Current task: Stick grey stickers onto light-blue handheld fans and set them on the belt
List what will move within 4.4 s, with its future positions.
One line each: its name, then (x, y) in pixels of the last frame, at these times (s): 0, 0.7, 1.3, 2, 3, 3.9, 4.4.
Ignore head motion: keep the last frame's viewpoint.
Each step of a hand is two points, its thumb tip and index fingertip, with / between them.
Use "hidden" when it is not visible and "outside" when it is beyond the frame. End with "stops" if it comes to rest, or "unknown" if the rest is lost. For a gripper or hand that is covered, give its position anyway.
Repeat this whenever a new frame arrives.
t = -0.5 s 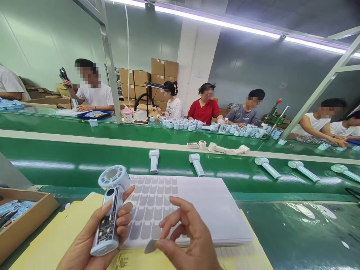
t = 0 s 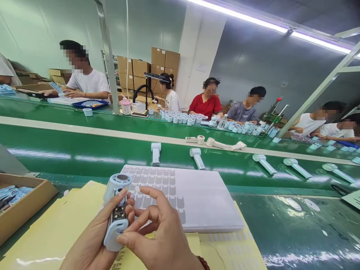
light-blue handheld fan: (118, 210) (116, 210) (116, 209) (119, 210) (107, 240) (126, 214) (128, 210)
left hand: (130, 197)/(128, 194) (127, 194)/(126, 194) (127, 194)/(125, 193) (127, 208)/(128, 201) (124, 249)/(124, 228) (126, 203)/(131, 196) (126, 198)/(134, 191)
right hand: (100, 253)/(134, 192) (102, 246)/(133, 188) (105, 238)/(133, 187) (90, 260)/(141, 181) outside (122, 247)/(128, 247) (124, 237)/(128, 237)

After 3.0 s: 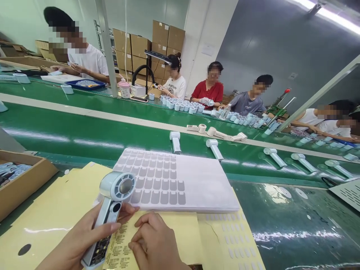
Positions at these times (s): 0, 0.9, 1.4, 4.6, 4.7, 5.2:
light-blue handheld fan: (109, 215) (130, 192) (132, 187) (142, 132) stops
light-blue handheld fan: hidden hidden hidden (89, 141) (102, 156) (126, 186)
grey sticker: hidden hidden hidden (186, 185) (186, 184) (133, 220)
left hand: (127, 223)/(126, 206) (128, 182)/(132, 177) (128, 178)/(135, 173) (87, 136)/(102, 135) (100, 151)/(110, 149) (129, 179)/(134, 173)
right hand: (129, 254)/(129, 250) (125, 222)/(132, 222) (127, 213)/(131, 213) (190, 177)/(192, 168) (189, 176)/(192, 166) (128, 225)/(149, 181)

